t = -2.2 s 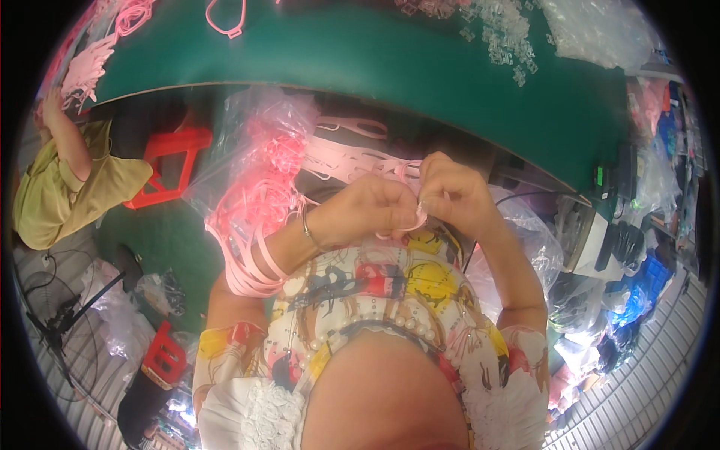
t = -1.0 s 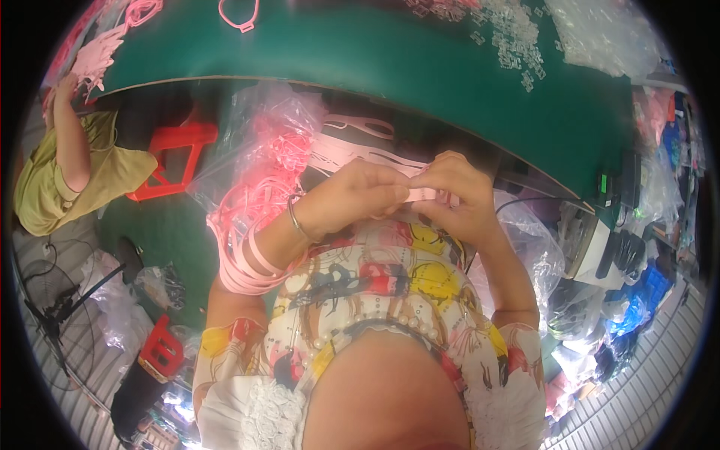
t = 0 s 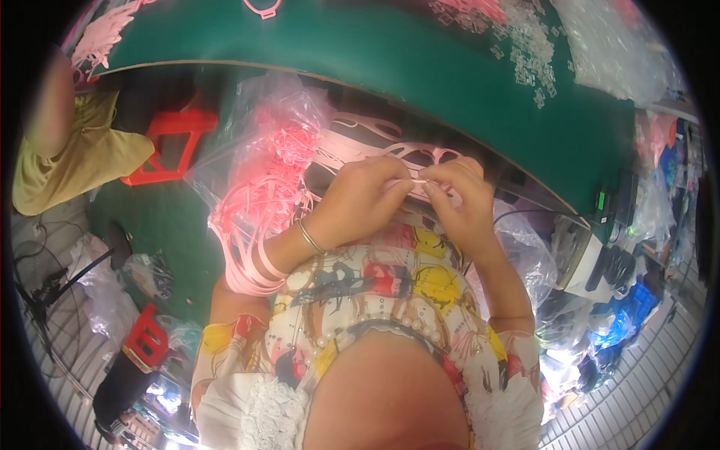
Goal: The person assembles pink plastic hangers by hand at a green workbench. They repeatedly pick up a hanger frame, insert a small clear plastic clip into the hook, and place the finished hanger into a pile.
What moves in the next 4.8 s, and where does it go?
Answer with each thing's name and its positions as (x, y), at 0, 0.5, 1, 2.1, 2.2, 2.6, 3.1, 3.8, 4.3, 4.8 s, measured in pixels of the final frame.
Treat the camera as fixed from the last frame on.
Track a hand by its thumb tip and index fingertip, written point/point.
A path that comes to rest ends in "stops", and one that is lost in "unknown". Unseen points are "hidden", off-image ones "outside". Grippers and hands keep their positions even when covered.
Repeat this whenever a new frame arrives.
pink plastic frame with strap: (422, 157) (427, 145) (420, 200) (217, 169) hidden hidden hidden hidden hidden hidden
pink plastic frame: (262, 7) (262, 7) (262, 7) (262, 7) (262, 7) outside hidden hidden (338, 178) (342, 181)
pale pink slotted strap: (367, 125) (367, 125) (367, 125) (367, 125) (367, 125) (367, 125) (367, 125) (372, 125) (426, 153) (431, 170)
left hand: (409, 185)/(405, 185) (405, 198)/(408, 209) (403, 194)/(410, 184) (433, 202)/(448, 189) (441, 226)/(459, 209) (405, 207)/(423, 191) (354, 190)/(355, 156) (357, 149)/(352, 121) (358, 147)/(355, 122) (363, 152)/(361, 137)
right hand: (430, 187)/(427, 177) (430, 216)/(417, 213) (427, 201)/(418, 191) (253, 213)/(251, 202) (223, 140)/(219, 119) (270, 22)/(274, 2) (356, 204)/(338, 192) (399, 147)/(402, 142) (494, 196)/(494, 184) (535, 233)/(520, 223)

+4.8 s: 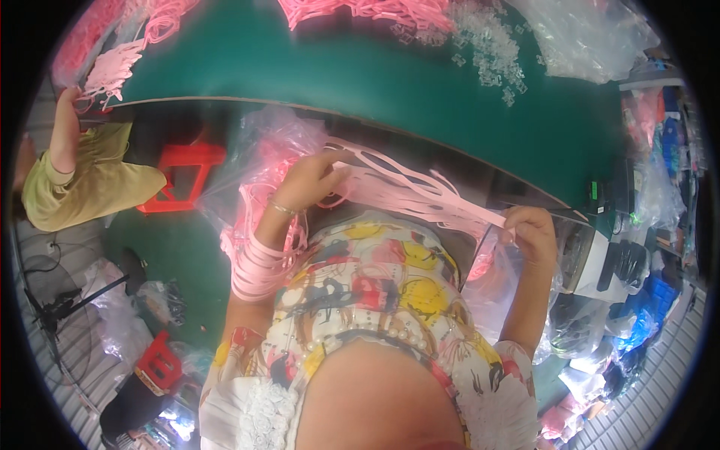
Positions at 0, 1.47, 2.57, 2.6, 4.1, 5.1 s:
pale pink slotted strap: (411, 182) (368, 161) (381, 201) (383, 201) (390, 183) (359, 158)
left hand: (349, 173)/(348, 160) (379, 194)/(379, 193) (358, 209)/(359, 213) (357, 210)/(358, 214) (382, 225)/(380, 229) (371, 209)/(373, 215)
right hand: (521, 231)/(505, 224) (394, 197)/(399, 190) (403, 187)/(398, 188) (405, 185)/(398, 185) (422, 170)/(417, 161) (383, 195)/(380, 190)

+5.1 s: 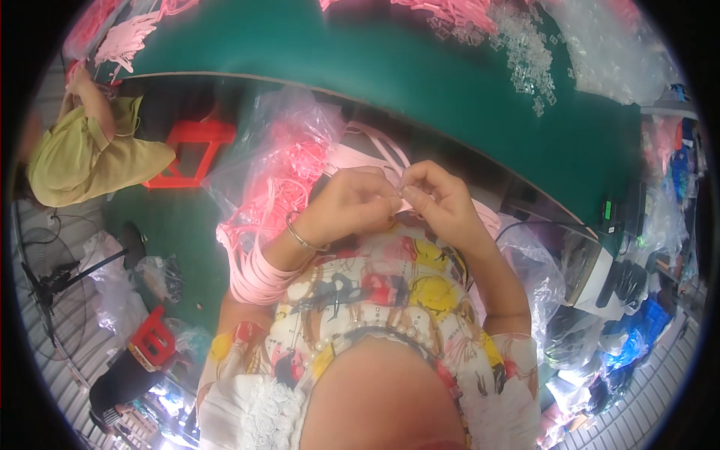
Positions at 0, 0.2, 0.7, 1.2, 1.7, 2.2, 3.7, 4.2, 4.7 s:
pink plastic frame: hidden hidden hidden hidden hidden hidden (373, 214) (374, 208) (404, 183)
left hand: (391, 206)/(393, 212) (392, 208)/(392, 213) (388, 210)/(392, 216) (394, 202)/(400, 194) (396, 200)/(398, 182) (392, 180)/(395, 176) (381, 188)/(384, 201) (375, 167)/(381, 180) (344, 159)/(357, 158)
right hand: (405, 193)/(403, 187) (408, 198)/(404, 192) (412, 210)/(405, 206) (413, 190)/(407, 189) (413, 192)/(412, 194) (407, 179)/(409, 175) (402, 189)/(402, 192) (393, 177)/(394, 170) (455, 174)/(445, 168)

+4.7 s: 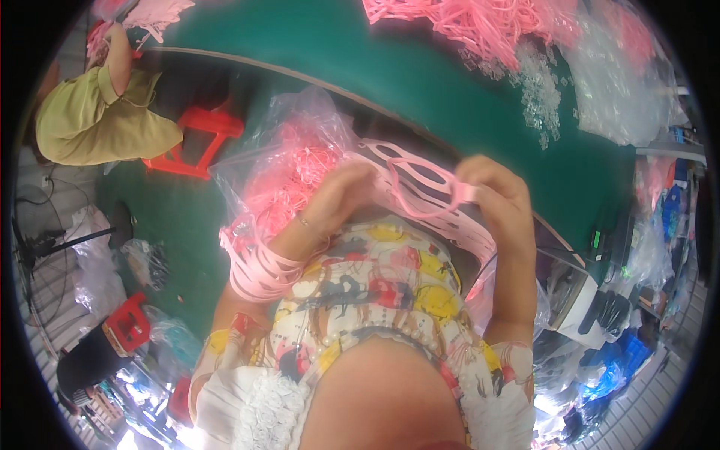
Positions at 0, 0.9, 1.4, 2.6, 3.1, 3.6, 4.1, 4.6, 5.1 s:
pink plastic frame: (425, 193) (449, 187) (483, 201) (455, 206) (499, 203) (491, 215) (484, 225) (480, 231) (478, 218)
pale pink slotted strap: (416, 169) (430, 207) (453, 215) (455, 208) (467, 205) (462, 205) (462, 213) (458, 213) (456, 209)
left hand: (362, 167)/(373, 168) (401, 140)/(422, 159) (444, 191)/(454, 173) (447, 175)/(450, 174) (467, 188)/(464, 202) (445, 201)/(437, 203) (453, 182)/(445, 197) (450, 178)/(445, 192) (450, 201)/(446, 189)
right hand: (472, 190)/(462, 184) (500, 219)/(486, 209) (473, 211)/(500, 177) (441, 206)/(457, 167) (483, 218)/(491, 183) (473, 225)/(474, 217) (483, 224)/(482, 231) (480, 231)/(480, 237) (477, 229)/(477, 234)

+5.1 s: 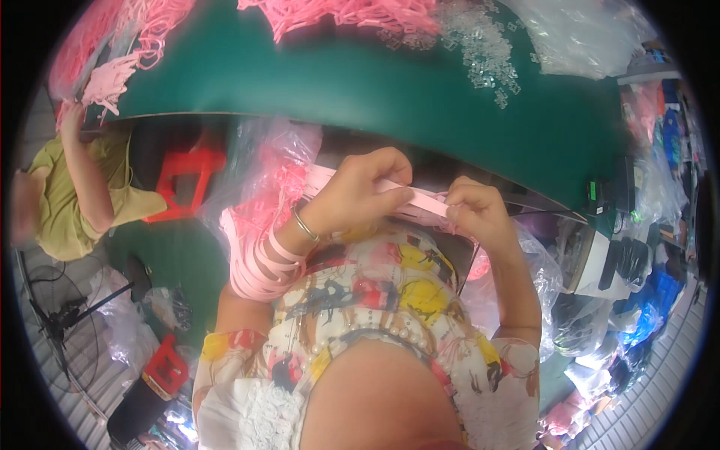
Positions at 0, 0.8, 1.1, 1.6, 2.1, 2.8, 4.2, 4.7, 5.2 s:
pale pink slotted strap: (419, 199) (428, 197) (426, 200) (418, 195) (420, 198) (425, 206) (428, 227) stops
small clear plastic clip: hidden hidden hidden hidden hidden (447, 170) (447, 213) (443, 214) (440, 215)
left hand: (408, 194)/(402, 182) (472, 63)/(491, 48) (454, 83)/(470, 62) (421, 89)/(439, 71) (444, 77)/(448, 65) (442, 169)/(447, 161) (433, 211)/(440, 203) (426, 222)/(440, 206) (431, 232)/(426, 229)

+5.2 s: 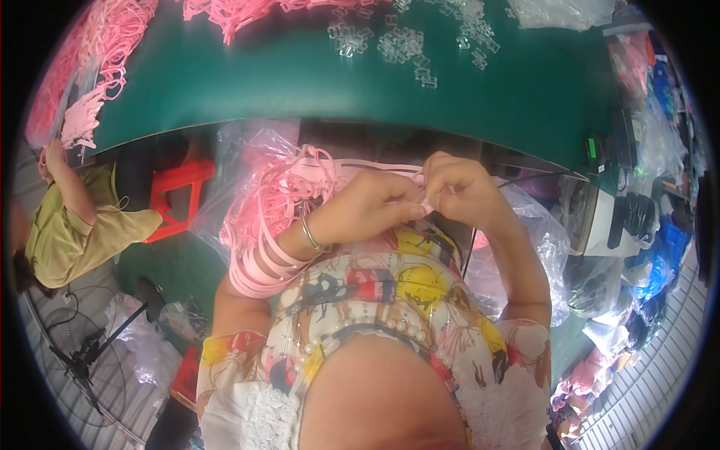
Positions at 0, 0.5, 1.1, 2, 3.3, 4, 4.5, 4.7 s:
pink plastic frame: hidden (428, 149) (449, 142) (418, 160) (279, 135) hidden hidden hidden
pale pink slotted strap: (423, 205) (406, 206) (420, 191) (406, 195) (314, 152) hidden hidden hidden
small clear plastic clip: (430, 194) (426, 196) (417, 193) (404, 190) hidden hidden hidden hidden
heap of pink frames with straps: (264, 7) (264, 7) (264, 7) (264, 7) (264, 7) (264, 7) outside outside
left hand: (423, 213)/(418, 211) (410, 199)/(419, 208) (404, 188)/(408, 199) (395, 193)/(397, 206) (286, 139)/(294, 119) (420, 220)/(432, 204) (345, 159)/(351, 132) (292, 110)/(286, 82)
right hand: (434, 201)/(434, 203) (432, 201)/(436, 199) (413, 200)/(413, 181) (413, 194)/(412, 183) (322, 195)/(313, 179) (235, 9)/(241, 3) outside outside

